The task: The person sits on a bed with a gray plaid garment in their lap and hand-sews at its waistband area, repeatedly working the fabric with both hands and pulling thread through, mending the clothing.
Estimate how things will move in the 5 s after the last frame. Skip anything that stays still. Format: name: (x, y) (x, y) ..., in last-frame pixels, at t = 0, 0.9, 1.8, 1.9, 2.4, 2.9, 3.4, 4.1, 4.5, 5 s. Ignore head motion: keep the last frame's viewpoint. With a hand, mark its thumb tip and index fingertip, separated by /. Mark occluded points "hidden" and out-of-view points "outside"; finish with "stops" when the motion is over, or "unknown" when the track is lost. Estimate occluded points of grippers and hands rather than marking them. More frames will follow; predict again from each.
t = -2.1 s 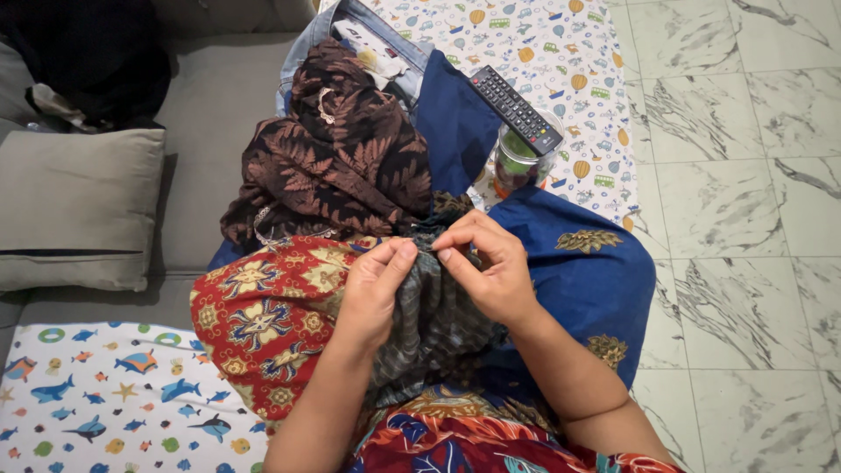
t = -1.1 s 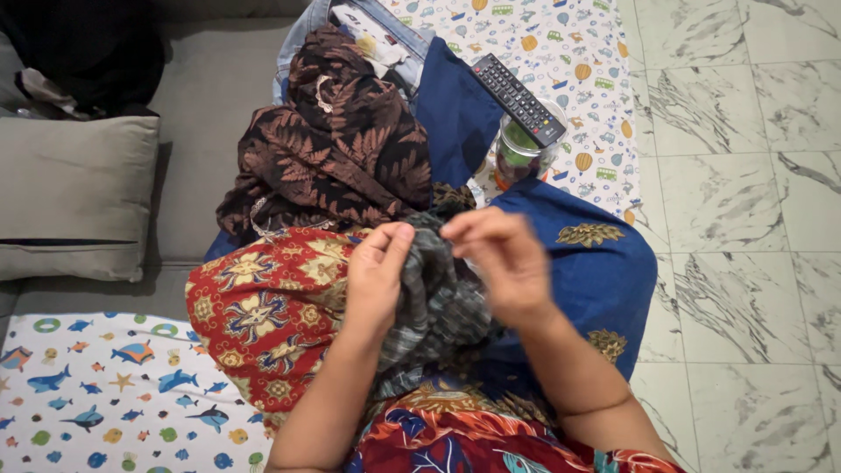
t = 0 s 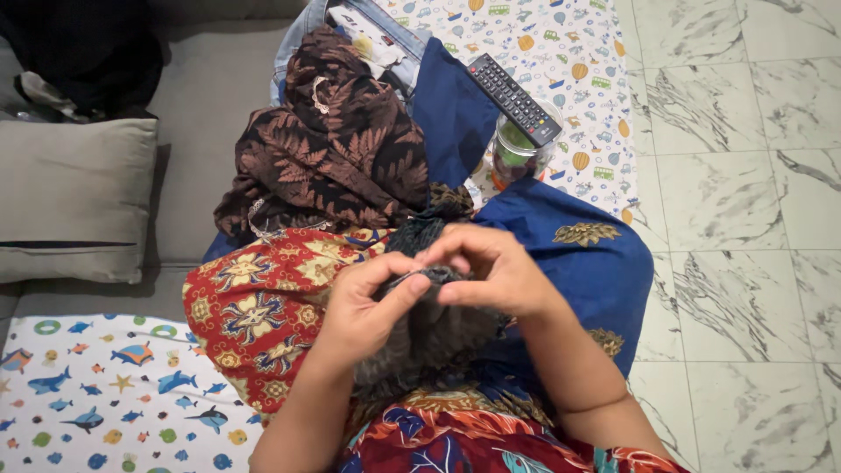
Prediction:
left hand: (420, 285)/(423, 280) (419, 294)/(415, 277) (396, 266)/(393, 253) (393, 264)/(387, 255) (415, 281)/(409, 255) (394, 291)/(400, 293) (404, 285)/(411, 281) (412, 275)/(410, 266) (404, 284)/(420, 272) (419, 275)/(411, 269)
right hand: (442, 299)/(430, 262) (476, 273)/(479, 272) (475, 278)/(474, 258) (473, 290)/(470, 268) (480, 280)/(477, 259) (470, 290)/(466, 266) (432, 274)/(428, 259) (429, 264)/(433, 260) (433, 265)/(437, 267) (428, 263)/(430, 263)

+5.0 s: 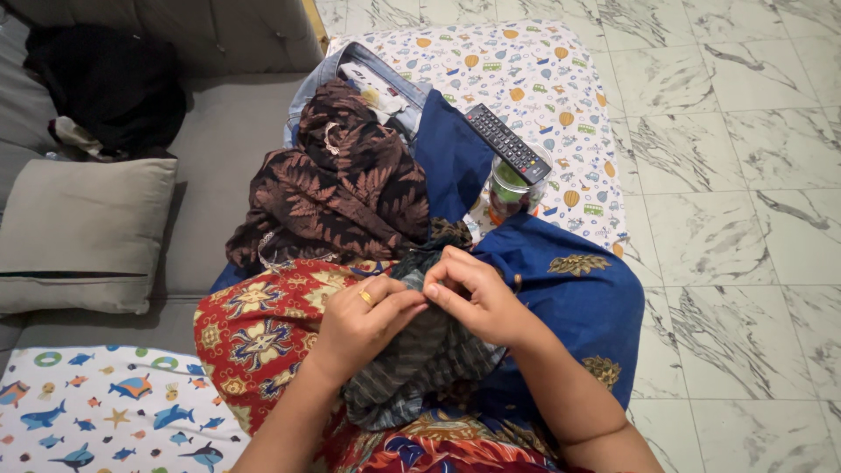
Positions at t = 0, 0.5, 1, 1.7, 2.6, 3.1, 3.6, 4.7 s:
gray plaid garment: (418, 355) (418, 349) (414, 354) (417, 342) (424, 334) (427, 329) (417, 335) (427, 342)
left hand: (421, 305)/(414, 298) (421, 312)/(413, 302) (417, 311)/(408, 301) (387, 272)/(385, 272) (396, 277)/(392, 276) (405, 278)/(396, 283) (389, 266)/(385, 273) (411, 276)/(398, 281)
right hand: (430, 294)/(432, 294) (431, 294)/(434, 294) (424, 304)/(426, 301) (436, 297)/(437, 280) (453, 279)/(457, 283) (450, 267)/(458, 282) (456, 274)/(447, 268) (450, 285)/(435, 267)

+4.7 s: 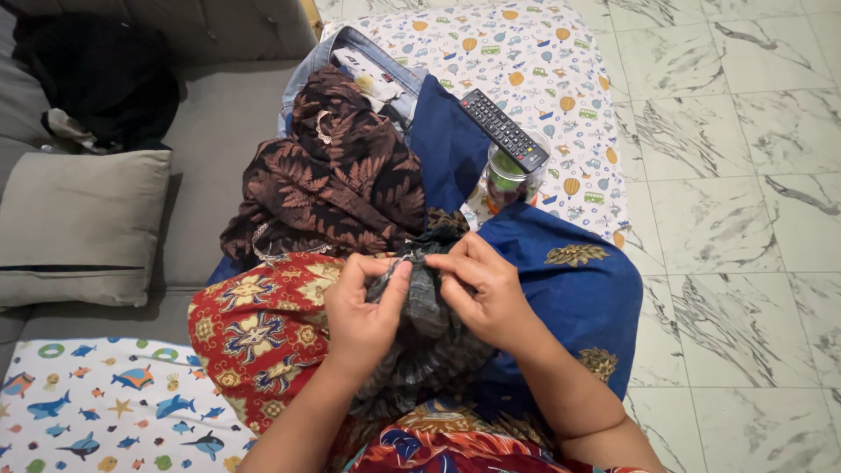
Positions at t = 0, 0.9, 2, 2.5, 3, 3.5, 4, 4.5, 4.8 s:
gray plaid garment: (423, 335) (416, 333) (425, 339) (418, 323) (406, 317) (400, 324) (404, 325) stops
sewing needle with thread: (420, 259) (417, 266) (428, 249) (419, 256) (411, 262) (403, 268) (406, 262) (410, 265) (414, 267)
left hand: (406, 268)/(392, 273) (396, 263)/(389, 270) (410, 253)/(402, 260) (372, 241)/(363, 251) (371, 250)/(360, 257) (378, 256)/(369, 262) (386, 263)/(370, 267) (393, 265)/(375, 268) (395, 266)/(382, 270)
right hand: (446, 276)/(430, 259) (436, 276)/(429, 270) (442, 270)/(442, 262) (726, 227)/(738, 222) (458, 261)/(452, 255) (420, 278)/(413, 265) (425, 275)/(417, 261) (428, 273)/(420, 266) (429, 275)/(425, 271)

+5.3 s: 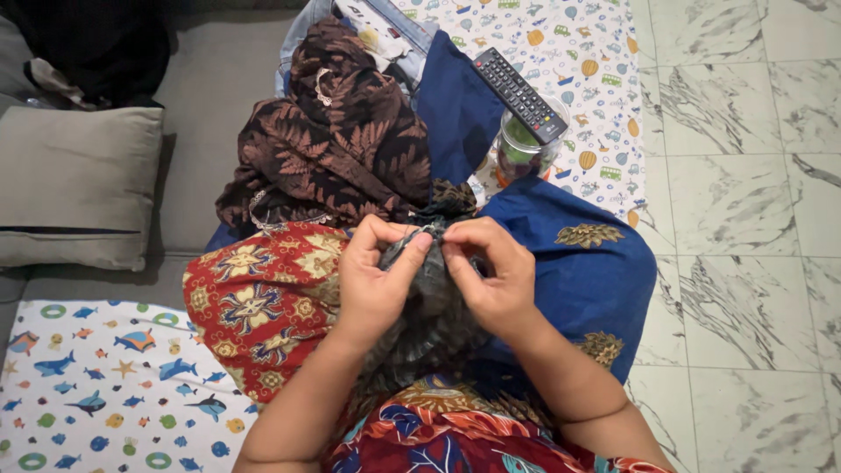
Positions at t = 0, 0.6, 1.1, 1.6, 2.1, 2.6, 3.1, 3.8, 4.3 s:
gray plaid garment: (426, 309) (436, 297) (434, 322) (455, 353) (444, 328) (421, 320) (431, 308) stops
sewing needle with thread: (439, 236) hidden hidden hidden hidden hidden hidden (428, 266) (433, 264)
left hand: (424, 240)/(407, 242) (411, 227)/(398, 232) (362, 254)/(350, 266) (404, 299)/(387, 304) (402, 273)/(390, 277) (397, 260)/(384, 262) (401, 265)/(383, 269) (406, 268)/(388, 268) (421, 272)/(401, 269)
right hand: (445, 249)/(449, 237) (542, 274)/(544, 268) (820, 315)/(800, 324) (636, 317)/(649, 290) (542, 280)/(530, 272) (437, 283)/(433, 283) (465, 268)/(457, 262) (448, 279)/(441, 268) (445, 274)/(444, 260)

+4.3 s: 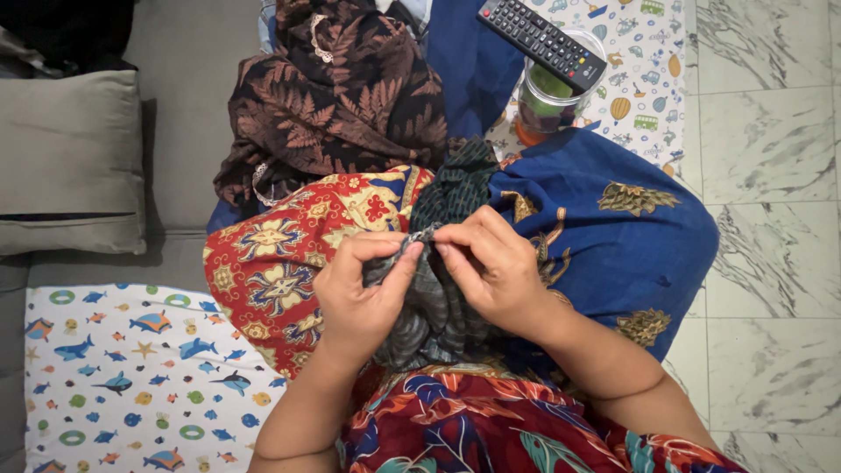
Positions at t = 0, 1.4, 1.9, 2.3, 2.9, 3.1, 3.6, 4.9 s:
gray plaid garment: (435, 289) (432, 284) (431, 285) (442, 277) (438, 278) (431, 279) (457, 246) (393, 286)
left hand: (416, 247)/(394, 246) (415, 244)/(385, 217) (414, 240)/(384, 219) (393, 228)/(371, 206) (383, 226)/(362, 205) (391, 230)/(373, 208) (401, 204)/(387, 204) (337, 280)/(319, 265)
right hand: (443, 246)/(441, 233) (442, 241)/(442, 228) (445, 265)/(447, 259) (701, 218)/(685, 212) (694, 178)/(711, 167) (457, 262)/(451, 261) (421, 286)/(423, 273) (423, 242)/(411, 230)

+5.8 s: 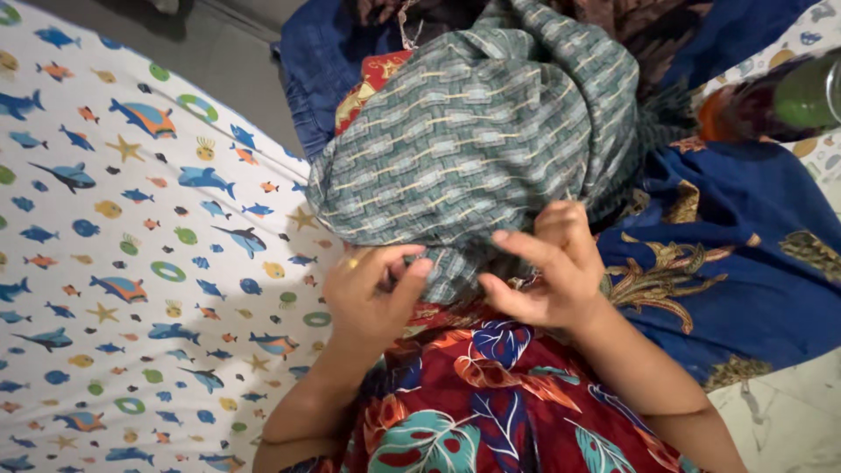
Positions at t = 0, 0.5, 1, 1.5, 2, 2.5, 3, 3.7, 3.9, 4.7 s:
gray plaid garment: (473, 151) (479, 146) (480, 141) (477, 144) (485, 145) (489, 149) (479, 148) (493, 143) (492, 142) (487, 150)
left hand: (422, 269)/(411, 258) (425, 253)/(429, 256) (431, 258)/(433, 251) (421, 251)/(422, 252) (428, 250)/(431, 260) (471, 320)/(475, 320) outside (461, 249)/(466, 217) (458, 242)/(455, 228) (424, 230)/(422, 218)
right hand: (484, 268)/(503, 232) (448, 258)/(463, 239) (458, 249)/(463, 240) (469, 255)/(478, 234) (464, 265)/(477, 234) (486, 246)/(498, 234) (489, 237)/(499, 226) (481, 248)/(494, 241) (480, 242)/(494, 222) (532, 236)/(527, 210)

